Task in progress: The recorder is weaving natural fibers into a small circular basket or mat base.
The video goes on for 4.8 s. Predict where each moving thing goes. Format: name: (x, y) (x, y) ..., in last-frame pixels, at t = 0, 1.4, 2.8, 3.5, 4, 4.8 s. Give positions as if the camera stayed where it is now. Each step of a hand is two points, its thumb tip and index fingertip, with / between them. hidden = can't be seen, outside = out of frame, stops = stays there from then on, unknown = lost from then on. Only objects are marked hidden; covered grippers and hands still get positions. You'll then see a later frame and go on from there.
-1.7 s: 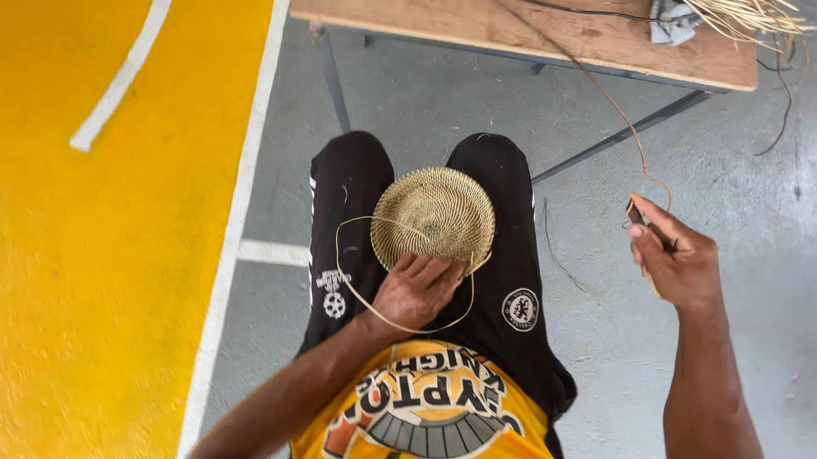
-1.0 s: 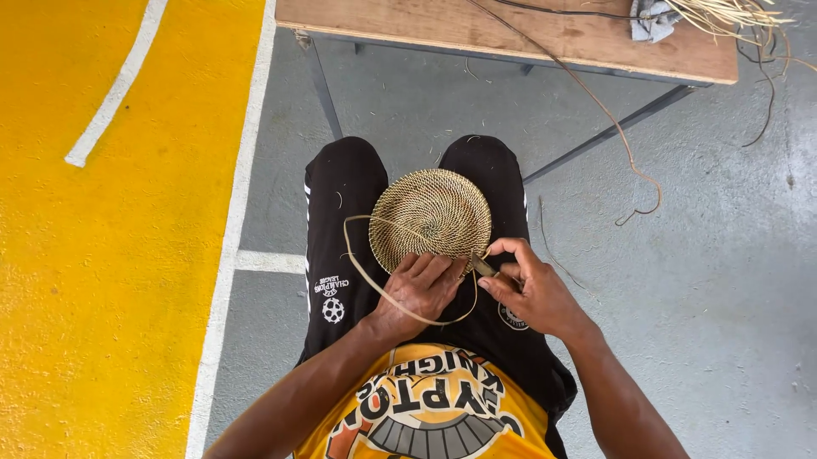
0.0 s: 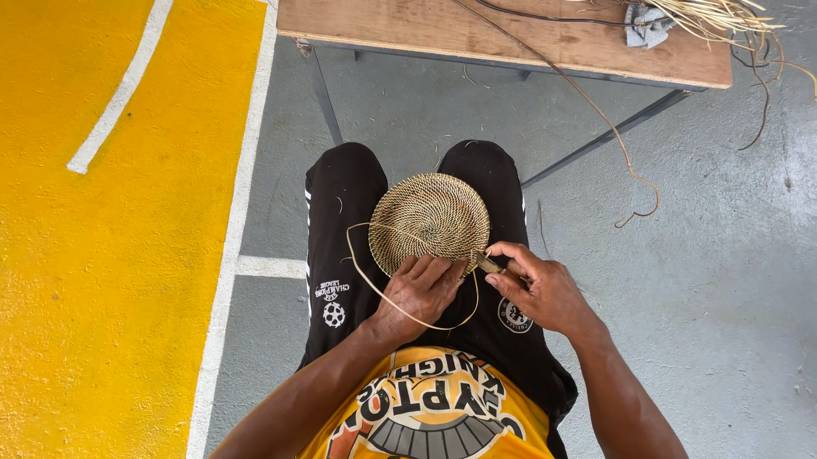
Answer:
small round woven basket: (429, 228) (427, 226) (443, 206) (444, 229) (437, 234) (428, 238)
wooden-handled knife: (495, 268) (553, 129) (535, 15) stops
long thin weaving strand: (370, 284) (370, 284) (501, 297) (520, 318) (539, 312) (568, 184)
left hand: (458, 287)/(463, 259) (458, 282)/(460, 256) (503, 299)/(497, 244) (448, 183)/(447, 174) (447, 193)/(443, 182) (434, 182)/(432, 176)
right hand: (492, 283)/(494, 252) (534, 122)/(538, 124) (502, 204)/(492, 199) (468, 193)/(467, 179) (460, 191)/(463, 185) (452, 195)/(458, 188)

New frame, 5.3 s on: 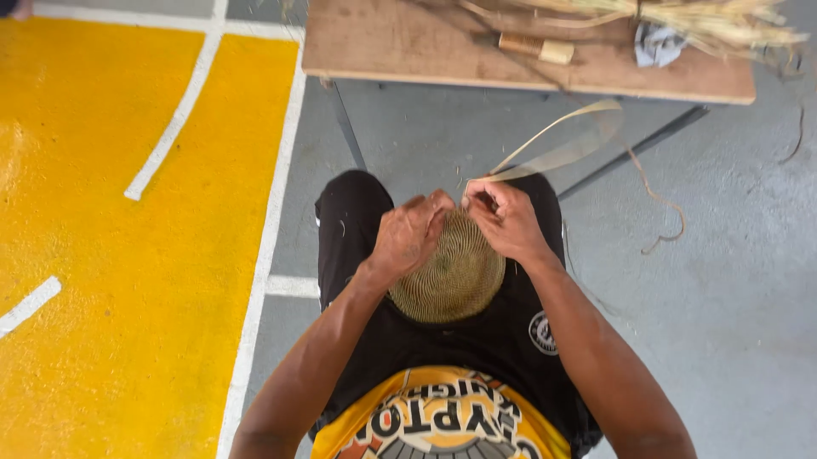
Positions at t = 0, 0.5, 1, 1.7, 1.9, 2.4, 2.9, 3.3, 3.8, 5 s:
small round woven basket: (447, 265) (446, 252) (433, 226) (421, 221) (440, 248) (446, 255) (444, 256) (441, 258) (449, 263) (443, 248)
blue-handled awl: hidden hidden hidden hidden (581, 264) hidden hidden hidden hidden (509, 256)
long thin weaving strand: (600, 107) (473, 109) (421, 106) (527, 265) (511, 361) (515, 356) (527, 345) (499, 263) (524, 67) (464, 324)
left hand: (442, 210)/(444, 205) (429, 200)/(445, 186) (414, 175)/(422, 155) (397, 170)/(394, 140) (430, 197)/(432, 177) (436, 209)/(435, 199) (431, 211)/(436, 202) (430, 207)/(433, 196) (438, 205)/(440, 200) (440, 199)/(453, 188)
right hand: (473, 192)/(471, 185) (462, 188)/(464, 177) (459, 220)/(456, 220) (778, 237)/(763, 242) (627, 177)/(617, 178) (463, 182)/(457, 177) (452, 194)/(449, 193) (458, 193)/(455, 190) (456, 186)/(455, 183) (513, 205)/(527, 176)

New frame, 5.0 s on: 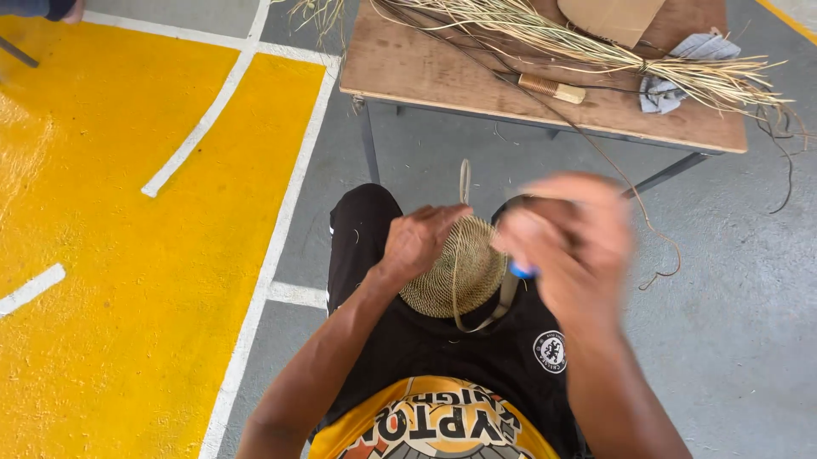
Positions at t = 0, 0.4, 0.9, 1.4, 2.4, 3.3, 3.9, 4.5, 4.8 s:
small round woven basket: (453, 266) (455, 271) (454, 270) (452, 273) (460, 273) (463, 276) (450, 256) (426, 234) (451, 265)
blue-handled awl: (523, 266) hidden hidden hidden hidden hidden hidden hidden (535, 280)
long thin weaving strand: (479, 328) (509, 241) (517, 249) (485, 175) (434, 279) (529, 113) (449, 129) (506, 294) (535, 381)
left hand: (453, 220)/(465, 210) (453, 230)/(454, 200) (453, 229)/(431, 202) (447, 227)/(447, 218) (445, 222)/(444, 219) (453, 228)/(462, 212) (434, 207)/(439, 193) (400, 184)/(400, 172) (448, 222)/(453, 209)
right hand: (528, 220)/(542, 194) (471, 201)/(469, 194) (470, 212)/(467, 206) (482, 211)/(480, 197) (446, 327)/(436, 316) (463, 202)/(462, 196) (468, 245)/(456, 241) unknown

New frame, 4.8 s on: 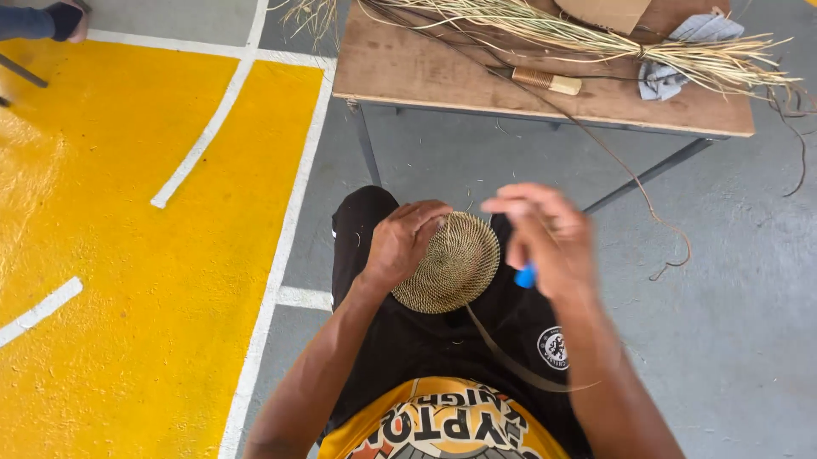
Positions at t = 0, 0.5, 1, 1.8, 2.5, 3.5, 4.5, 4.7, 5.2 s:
small round woven basket: (444, 261) (448, 267) (451, 271) (450, 272) (455, 275) (445, 252) (442, 273) (420, 242) (423, 250)
blue-handled awl: (527, 274) hidden hidden hidden hidden hidden (527, 258) (540, 277) (538, 184)
long thin weaving strand: (530, 376) (536, 358) (532, 378) (553, 197) (490, 135) (386, 189) (480, 341) (484, 285) (488, 297)
left hand: (440, 218)/(445, 205) (444, 231)/(440, 197) (443, 231)/(438, 206) (442, 226)/(449, 219) (445, 225)/(451, 208) (433, 224)/(438, 218) (442, 255)/(436, 265) (391, 229)/(396, 240) (381, 233)/(389, 253)
right hand: (524, 203)/(517, 190) (459, 209)/(456, 204) (457, 213)/(454, 212) (459, 245)/(462, 237) (456, 226)/(460, 218) (498, 239)/(495, 205) (475, 225)/(473, 225) (507, 219)/(509, 214) (523, 103)/(525, 84)

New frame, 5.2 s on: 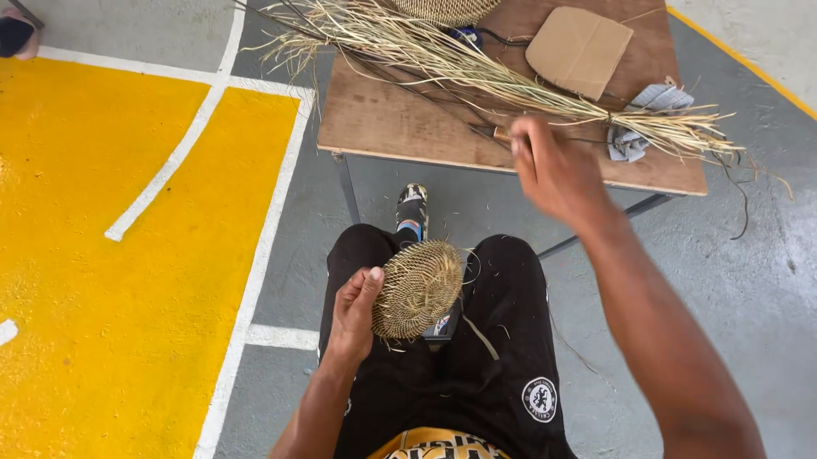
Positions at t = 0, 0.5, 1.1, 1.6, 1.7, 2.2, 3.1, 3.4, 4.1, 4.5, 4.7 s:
small round woven basket: (416, 289) (420, 298) (423, 301) (421, 304) (423, 307) (422, 302) (411, 290) (415, 270) (446, 308) (432, 274) (440, 259)
blue-handled awl: (530, 230) (525, 127) stops
small metal clipper: hidden hidden hidden hidden hidden hidden (655, 64) (612, 134) (511, 296) (521, 310) (445, 355)
long thin weaving strand: (481, 338) (484, 334) (484, 337) (483, 338) (486, 342) (486, 340) (485, 291) (488, 249) (485, 222) (439, 169) (443, 147)
tied bundle of dried fibers: (550, 101) (550, 101) (560, 107) (559, 103) (558, 104) (571, 122) stops
rounded cardboard piece: (578, 51) (578, 51) (578, 51) (578, 51) (571, 47) (572, 46) (560, 64) (560, 64) hidden hidden hidden
left hand: (374, 272)/(381, 292) (377, 277)/(387, 296) (375, 283)/(388, 302) (374, 286)/(382, 310) (376, 287)/(389, 306) (377, 285)/(387, 309) (374, 287)/(384, 296) (381, 291)/(384, 286) (407, 329)/(411, 317) (403, 317)/(409, 312) (418, 314)/(423, 305)
right hand: (516, 152)/(518, 133) (534, 87)/(531, 78) (608, 98)/(608, 91) (593, 106)/(590, 101) (587, 106)/(581, 96) (583, 111)/(594, 97) (613, 84)/(638, 81) unknown

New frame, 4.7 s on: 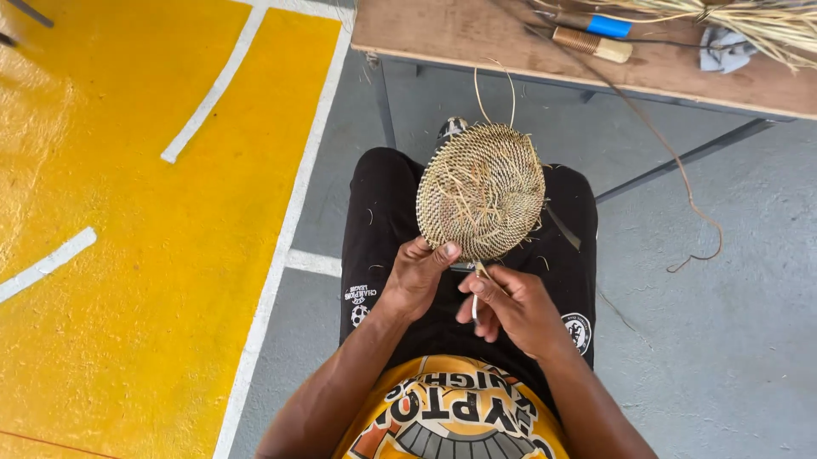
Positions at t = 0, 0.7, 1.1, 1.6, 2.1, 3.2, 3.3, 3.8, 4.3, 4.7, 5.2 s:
small round woven basket: (480, 193) (486, 205) (483, 208) stops
long thin weaving strand: (493, 64) (507, 79) (502, 86) (516, 92) (509, 91) (509, 95) (506, 99) (511, 100) (503, 97) stops
left hand: (452, 248)/(458, 240) (458, 261)/(464, 258) (457, 259)/(464, 256) (462, 259)/(466, 254) (463, 262)/(466, 255) (462, 263)/(466, 257) (463, 263)/(467, 256) (465, 266)/(468, 262) (457, 257)/(461, 253) stops
right hand: (477, 283)/(466, 294) (478, 276)/(467, 290) (474, 276)/(465, 287) (492, 266)/(480, 293) (492, 266)/(482, 295) (485, 269)/(477, 293) (487, 267)/(480, 293) (486, 271)/(475, 291) (485, 273)/(473, 290) (488, 267)/(479, 289) (493, 263)/(481, 287)

